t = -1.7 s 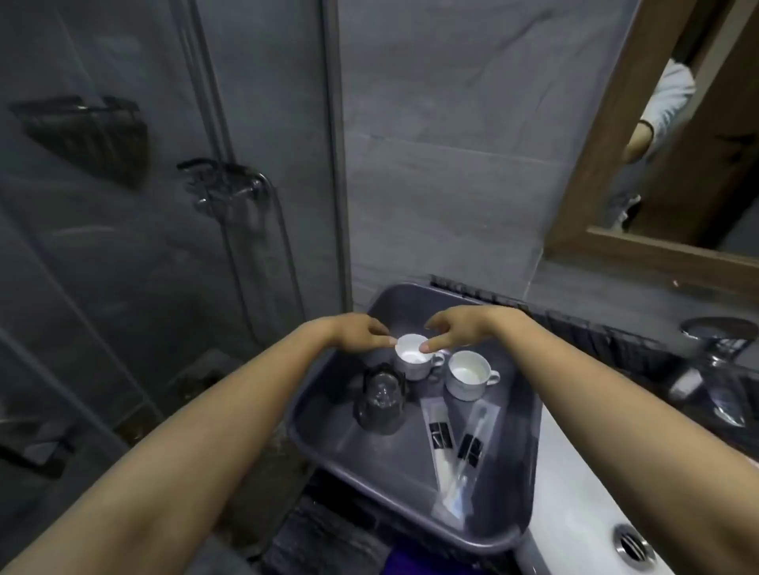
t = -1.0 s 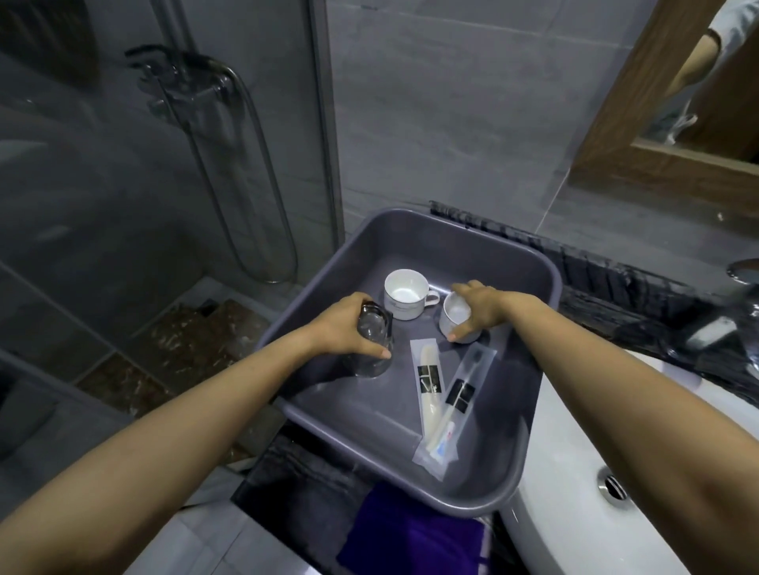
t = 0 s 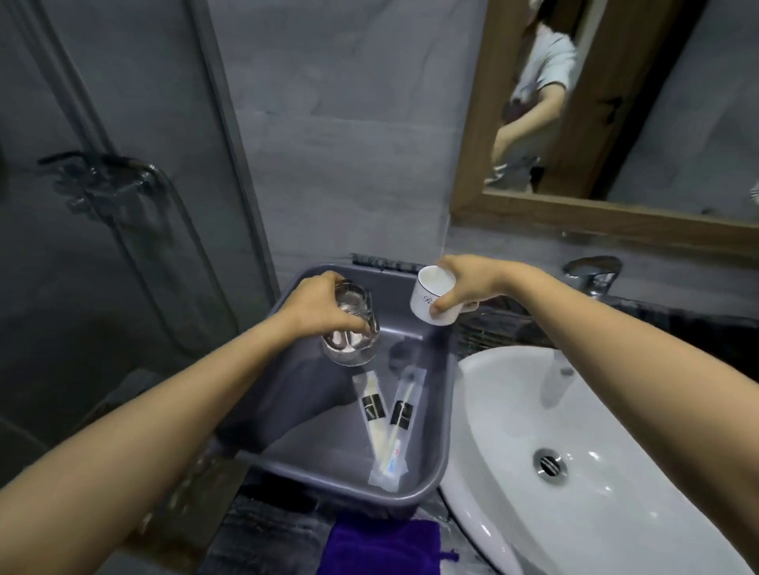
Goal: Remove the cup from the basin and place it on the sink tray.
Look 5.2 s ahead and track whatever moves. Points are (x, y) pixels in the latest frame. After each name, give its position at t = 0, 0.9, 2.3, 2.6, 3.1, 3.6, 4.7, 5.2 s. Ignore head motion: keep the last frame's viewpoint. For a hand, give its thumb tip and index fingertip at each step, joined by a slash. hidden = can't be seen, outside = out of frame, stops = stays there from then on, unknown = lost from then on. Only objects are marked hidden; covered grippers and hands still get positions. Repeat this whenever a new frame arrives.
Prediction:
clear glass tumbler: (351, 326) outside outside outside outside outside outside outside
white mug: (435, 295) outside outside outside outside outside outside outside
left hand: (371, 326)/(352, 291) outside outside outside outside outside outside outside
right hand: (432, 312)/(440, 292) outside outside outside outside outside outside outside

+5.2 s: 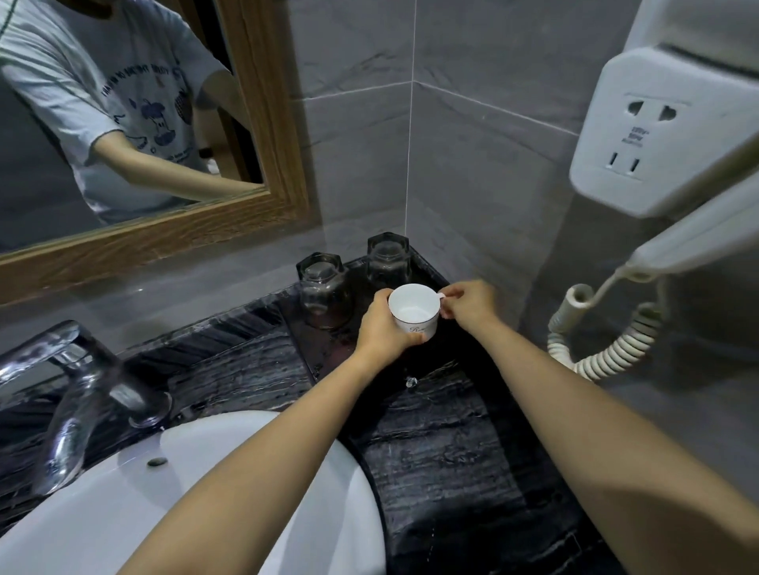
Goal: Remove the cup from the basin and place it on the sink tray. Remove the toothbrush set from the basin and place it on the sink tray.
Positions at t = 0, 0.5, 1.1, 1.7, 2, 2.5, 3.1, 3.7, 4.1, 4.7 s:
left hand: (431, 333)/(396, 293) (434, 337)/(394, 291) (357, 386)/(331, 364) outside outside outside outside outside outside outside
right hand: (447, 306)/(435, 306) (447, 302)/(446, 298) (390, 401)/(412, 366) outside outside outside outside outside outside outside

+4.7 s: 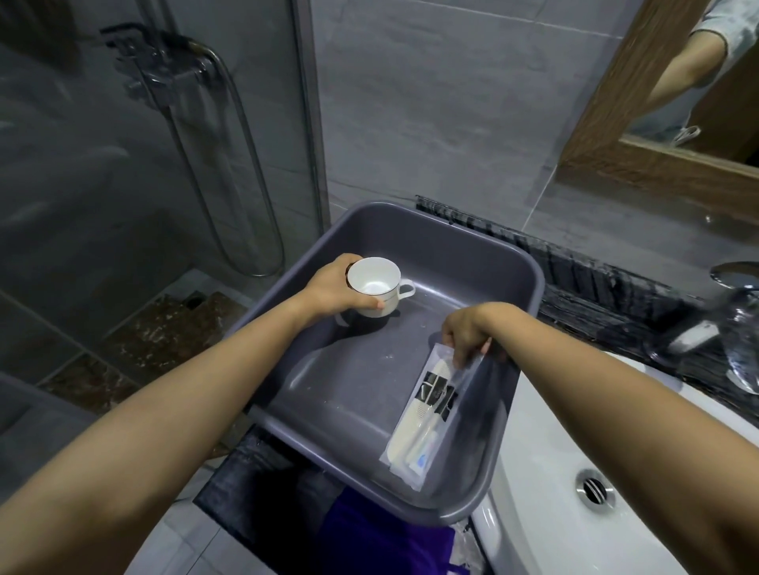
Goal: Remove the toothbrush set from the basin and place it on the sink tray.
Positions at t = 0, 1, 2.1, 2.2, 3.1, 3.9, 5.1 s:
white mug: (374, 286) (443, 219) outside outside outside outside outside
wrapped toothbrush packet: (441, 409) (552, 262) hidden hidden outside outside outside
wrapped comb packet: (423, 403) (529, 239) outside outside outside outside outside
left hand: (381, 304)/(368, 264) (458, 240)/(445, 190) outside outside outside outside outside
right hand: (457, 370)/(462, 357) (564, 192)/(570, 191) outside outside outside outside outside

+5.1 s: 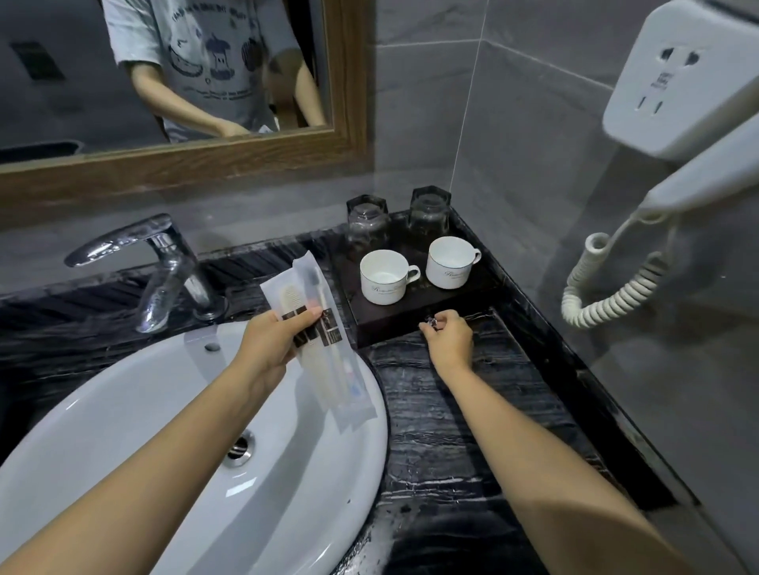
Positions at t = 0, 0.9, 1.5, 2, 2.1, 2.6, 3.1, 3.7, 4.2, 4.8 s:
wrapped toothbrush packet: (333, 337) (371, 342) (412, 351) (435, 359) (441, 359) (448, 356) (453, 360) (466, 365) (462, 352) (460, 334)
wrapped comb packet: (305, 340) (344, 345) (384, 357) (411, 364) (416, 366) (416, 365) (404, 348) (407, 344) (406, 325) (418, 299)
dark tray drawer with knob: (427, 320) (442, 338) (463, 362) stops
left hand: (321, 313)/(319, 309) (362, 320)/(360, 316) (405, 331)/(404, 323) (428, 337)/(428, 329) (434, 338)/(433, 331) (434, 331)/(434, 327) (416, 309)/(414, 309) (422, 306)/(420, 308) (423, 283)/(433, 280) (454, 267)/(455, 266)
right hand: (423, 322)/(437, 320) (450, 353)/(458, 358) (469, 387)/(477, 393) (495, 372)/(496, 378) (472, 361)/(469, 368) (468, 356)/(459, 352) (468, 363)/(460, 359) (481, 369)/(472, 365) (476, 358)/(467, 352) (486, 251)/(487, 257)

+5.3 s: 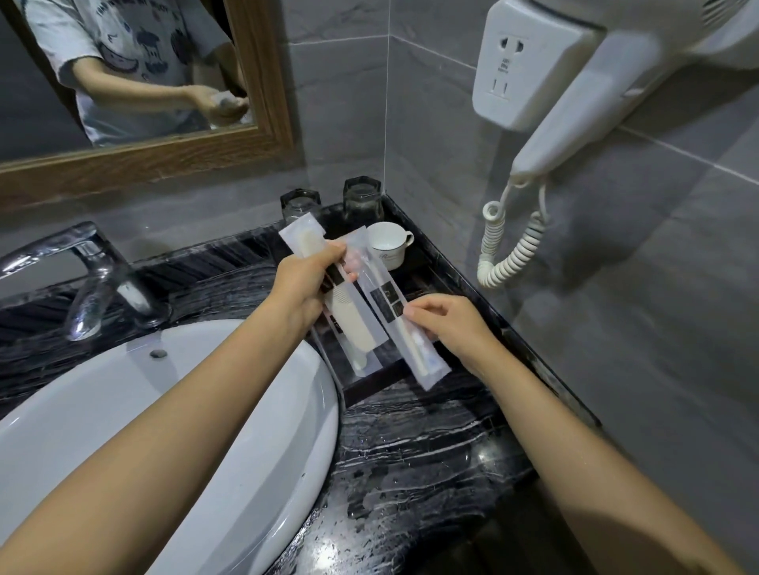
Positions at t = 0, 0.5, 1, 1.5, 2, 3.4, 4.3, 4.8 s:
wrapped toothbrush packet: (394, 308) (418, 320) (402, 315) (401, 316) (392, 306) stops
wrapped comb packet: (336, 285) (333, 337) (332, 341) (337, 342) (363, 325) (370, 325) stops
left hand: (346, 246)/(347, 251) (332, 294)/(339, 304) (333, 304)/(338, 311) (341, 306)/(346, 312) (354, 293)/(357, 303) (337, 350)/(337, 321) (338, 350)/(337, 323) (321, 319)/(309, 289)
right hand: (405, 310)/(399, 309) (427, 316)/(434, 317) (405, 313)/(411, 314) (418, 316)/(411, 317) (377, 335)/(378, 335) (386, 331)/(386, 336) (395, 331)/(396, 331) (424, 346)/(429, 344)

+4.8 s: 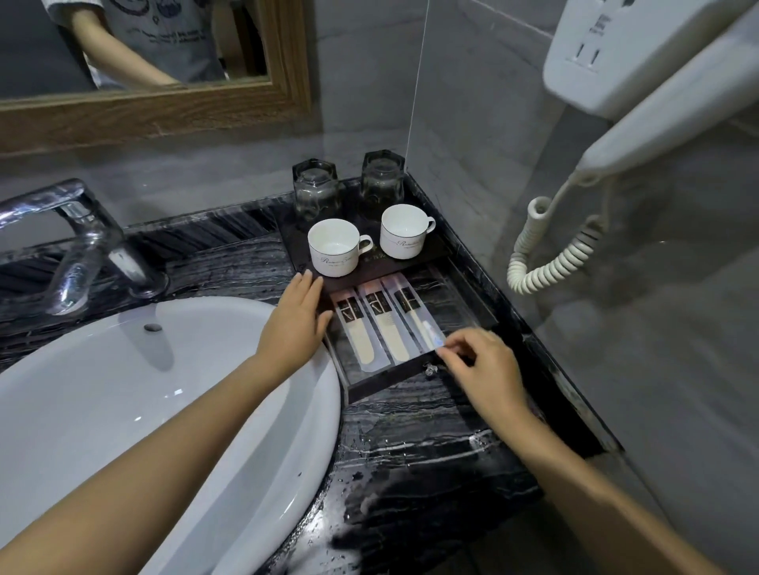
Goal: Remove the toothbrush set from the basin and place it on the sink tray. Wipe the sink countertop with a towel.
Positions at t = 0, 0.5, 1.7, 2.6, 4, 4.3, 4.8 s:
dark tray drawer with knob: (413, 333) (409, 327) (386, 293) (377, 291) stops
left hand: (329, 308)/(318, 273) (336, 306)/(317, 276) (342, 314)/(316, 276) (126, 541)/(137, 482) outside outside unknown
right hand: (439, 349)/(445, 346) (421, 355)/(429, 356) (377, 310)/(390, 289) (199, 516)/(259, 428) outside outside outside

